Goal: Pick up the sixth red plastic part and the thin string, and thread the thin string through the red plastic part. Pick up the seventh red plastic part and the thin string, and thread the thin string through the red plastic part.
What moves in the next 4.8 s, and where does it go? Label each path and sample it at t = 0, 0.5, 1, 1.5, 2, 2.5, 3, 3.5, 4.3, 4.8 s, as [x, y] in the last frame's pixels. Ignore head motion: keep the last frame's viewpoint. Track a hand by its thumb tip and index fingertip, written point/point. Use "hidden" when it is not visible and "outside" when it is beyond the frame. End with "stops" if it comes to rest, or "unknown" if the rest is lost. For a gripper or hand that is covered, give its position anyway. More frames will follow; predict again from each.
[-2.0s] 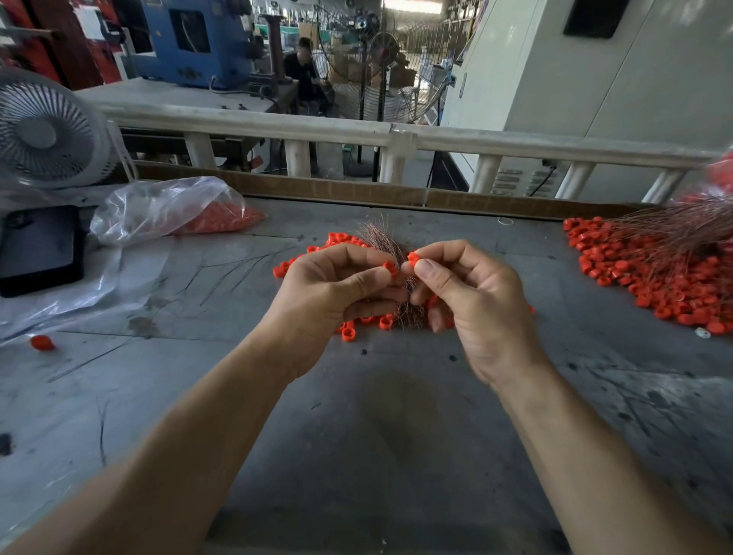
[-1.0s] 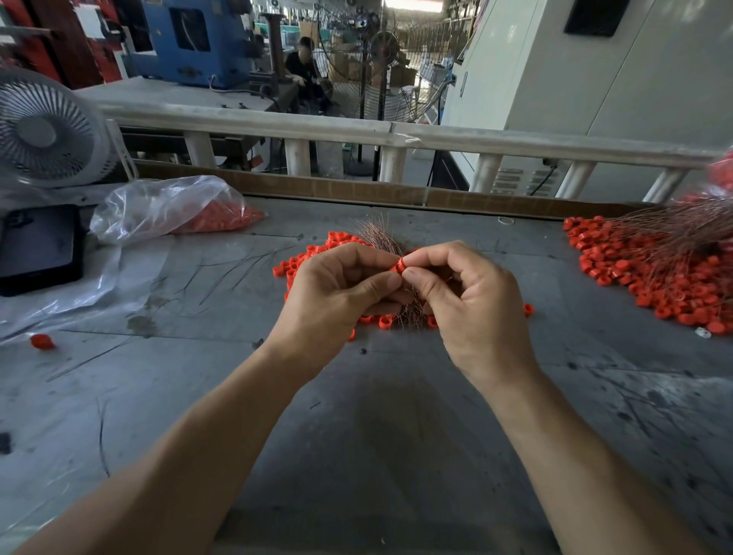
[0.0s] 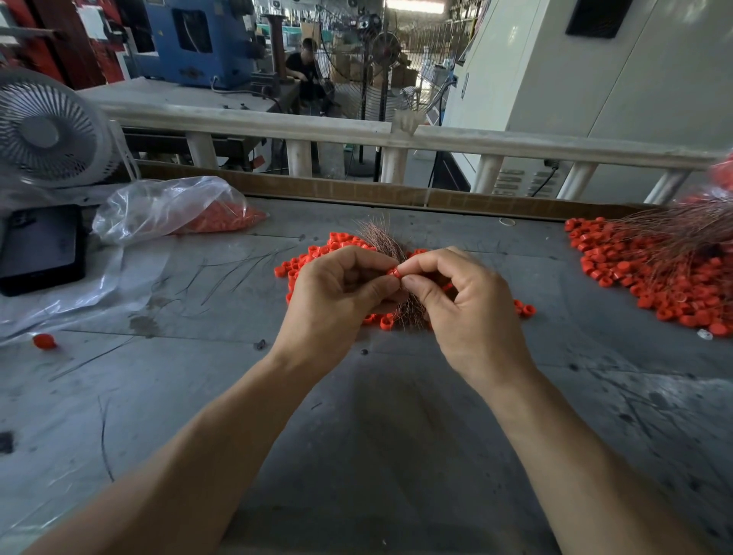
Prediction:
red plastic cap: [394, 274] [392, 272] [394, 269] [398, 274] [402, 274] [399, 265] [398, 274] [391, 283] [468, 267] hidden
left hand: [391, 285]/[391, 269] [388, 285]/[390, 270] [391, 278]/[401, 275] [388, 277]/[400, 283] [379, 278]/[394, 283] [380, 270]/[395, 280] [380, 267]/[389, 273] [380, 272]/[379, 279] [349, 267]/[358, 268] [344, 275]/[355, 278]
right hand: [406, 278]/[399, 273] [405, 273]/[400, 273] [400, 277]/[404, 268] [404, 282]/[400, 272] [397, 277]/[408, 274] [395, 268]/[402, 265] [390, 277]/[392, 262] [391, 289]/[384, 275] [465, 269]/[464, 257] [511, 301]/[512, 296]

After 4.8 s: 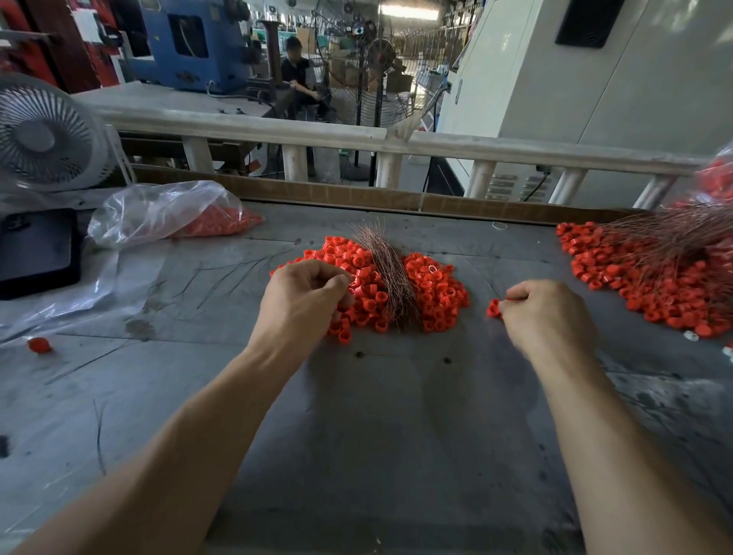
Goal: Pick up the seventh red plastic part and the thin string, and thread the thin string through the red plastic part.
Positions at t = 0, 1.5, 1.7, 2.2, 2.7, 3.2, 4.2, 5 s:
red plastic cap: [344, 336] [344, 336] [344, 336] [344, 336] [342, 322] [341, 308] [382, 271] [387, 272]
thin copper string: hidden hidden [383, 278] [385, 265] [464, 231] [432, 256] [393, 274] [398, 273]
left hand: [340, 278]/[350, 282] [373, 287]/[379, 284] [381, 293]/[388, 292] [377, 266]/[374, 267] [361, 337]/[319, 328] [362, 312]/[363, 303] [388, 287]/[387, 265] [378, 279]/[393, 260]
right hand: [504, 304]/[505, 299] [419, 272]/[418, 276] [391, 280]/[392, 284] [397, 269]/[390, 258] [473, 237]/[462, 230] [440, 263]/[429, 255] [399, 278]/[393, 280] [402, 276]/[398, 279]

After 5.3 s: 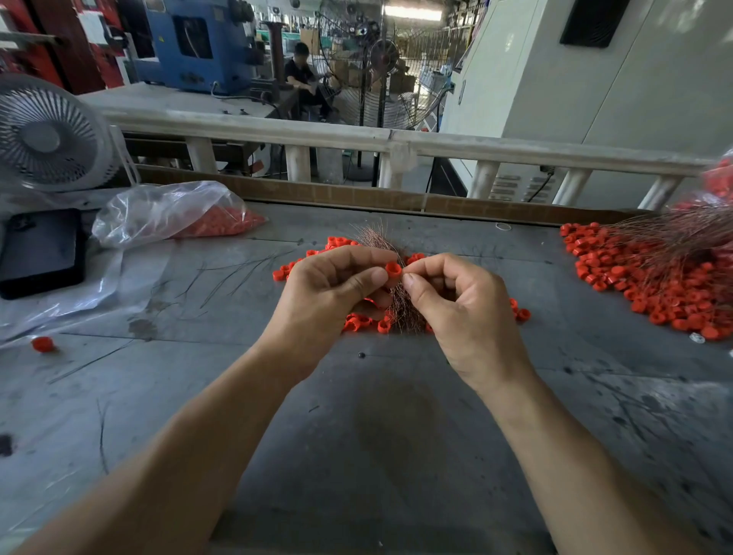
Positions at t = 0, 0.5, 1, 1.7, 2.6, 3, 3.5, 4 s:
red plastic cap: [393, 270] [390, 273] [391, 274] [386, 267] [377, 272] [381, 274] [384, 272] [395, 278]
small red plastic insert: hidden hidden hidden hidden hidden [438, 286] [408, 278] [399, 276]
left hand: [378, 277]/[391, 262] [379, 277]/[388, 264] [379, 280]/[389, 264] [377, 271]/[387, 262] [371, 276]/[377, 271] [376, 276]/[381, 271] [379, 275]/[384, 269] [387, 286]/[392, 276]
right hand: [404, 276]/[401, 279] [402, 278]/[400, 280] [403, 278]/[402, 281] [407, 287]/[394, 276] [444, 327]/[449, 323] [439, 288]/[439, 285] [411, 285]/[407, 277] [405, 282]/[402, 275]

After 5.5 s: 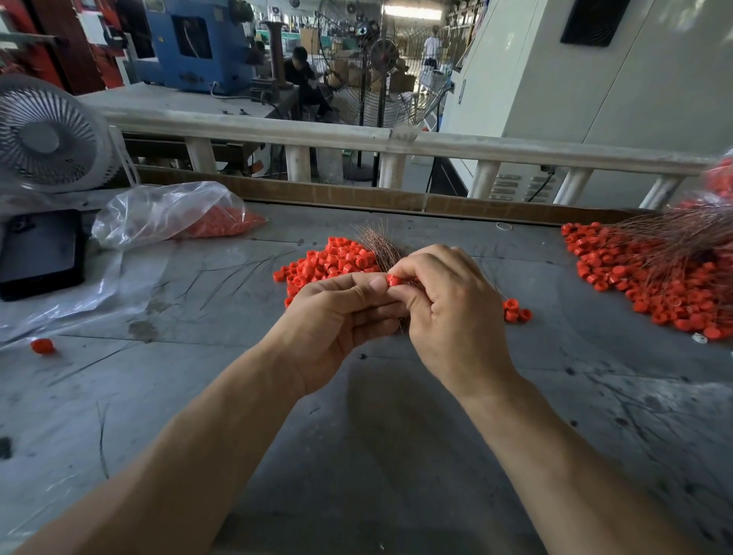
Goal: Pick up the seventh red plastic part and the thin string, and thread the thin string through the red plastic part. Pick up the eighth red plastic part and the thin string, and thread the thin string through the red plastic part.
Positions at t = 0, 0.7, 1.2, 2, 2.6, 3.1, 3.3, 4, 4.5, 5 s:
red plastic cap: [393, 280] [387, 275] [391, 283] [380, 301] hidden hidden hidden hidden hidden hidden
thin copper string: hidden hidden hidden [383, 281] [367, 280] [418, 275] [491, 244] hidden hidden hidden
thin copper string: hidden hidden hidden hidden hidden hidden hidden hidden [402, 293] [413, 257]
left hand: [384, 287]/[398, 288] [376, 282]/[382, 276] [378, 280]/[384, 277] [379, 281]/[377, 281] [341, 261]/[335, 262] [332, 253]/[336, 255] [332, 265]/[341, 267] [346, 293]/[352, 295] [362, 305]/[366, 300] [374, 307]/[380, 286]
right hand: [396, 282]/[398, 282] [383, 282]/[384, 263] [388, 288]/[382, 270] [384, 291]/[380, 281] [386, 301]/[381, 294] [424, 281]/[422, 276] [511, 273]/[508, 274] [481, 274]/[474, 278] [401, 295]/[402, 289] [430, 255]/[425, 257]

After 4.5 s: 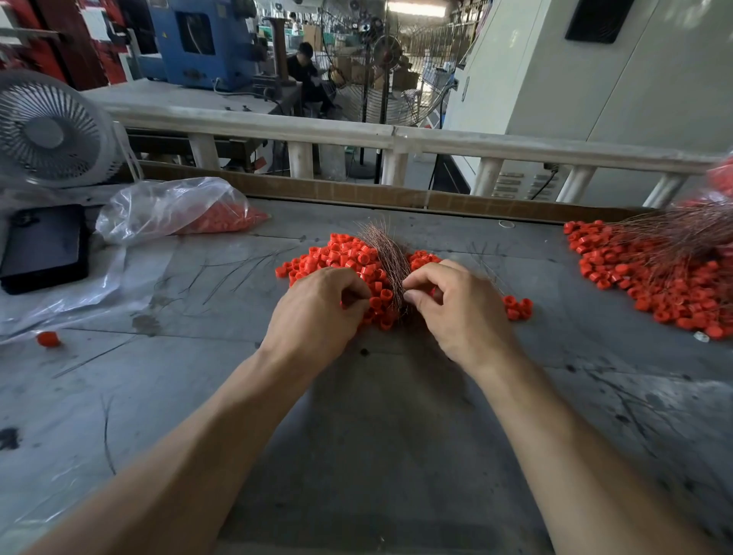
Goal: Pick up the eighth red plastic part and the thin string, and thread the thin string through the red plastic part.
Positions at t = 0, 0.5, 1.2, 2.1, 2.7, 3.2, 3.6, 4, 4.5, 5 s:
thin copper string: [404, 289] [416, 254] [442, 260] [401, 273] [406, 275] [407, 275] [406, 275] [403, 283] hidden hidden
left hand: [364, 301]/[368, 296] [377, 303]/[383, 282] [387, 285]/[390, 260] [385, 284]/[390, 264] [386, 281]/[402, 260] [389, 283]/[400, 264] [385, 280]/[397, 267] [379, 271]/[388, 261] [379, 275]/[380, 267] [383, 277]/[384, 270]
right hand: [404, 291]/[404, 285] [433, 251]/[428, 253] [450, 266]/[438, 244] [407, 274]/[404, 277] [406, 278]/[405, 286] [409, 278]/[407, 285] [408, 277]/[406, 285] [407, 283]/[389, 279] [477, 296]/[475, 304] [450, 316]/[460, 318]

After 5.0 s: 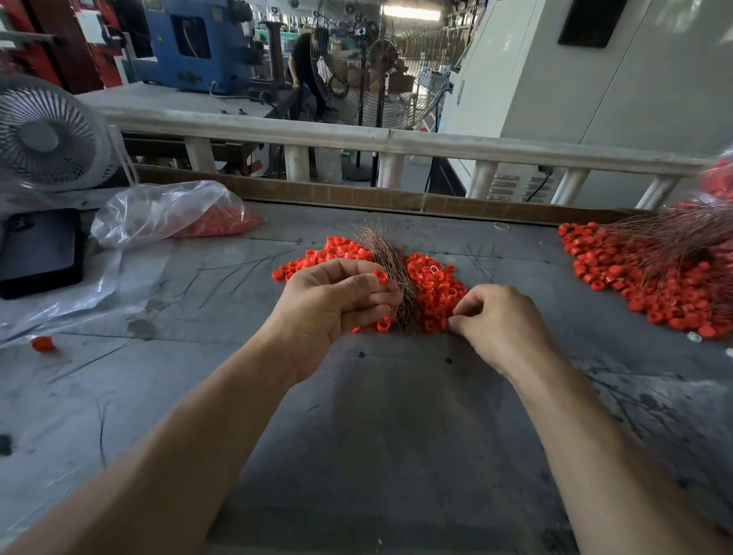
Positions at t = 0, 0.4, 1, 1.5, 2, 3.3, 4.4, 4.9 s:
red plastic cap: [380, 277] [382, 278] [383, 281] [389, 283] [395, 281] [389, 276] [395, 280] [396, 280]
small red plastic insert: hidden hidden [444, 291] [411, 279] [401, 278] hidden hidden hidden
left hand: [379, 280]/[380, 273] [381, 281]/[383, 275] [383, 283]/[384, 276] [386, 286]/[389, 279] [387, 290]/[392, 281] [384, 284]/[392, 285] [383, 282]/[391, 293] [385, 279]/[392, 292]
right hand: [447, 318]/[456, 320] [448, 311]/[460, 318] [438, 294]/[449, 293] [404, 289]/[410, 279] [402, 281]/[400, 275] [389, 287]/[388, 275] [390, 285]/[403, 281] [392, 281]/[400, 285]

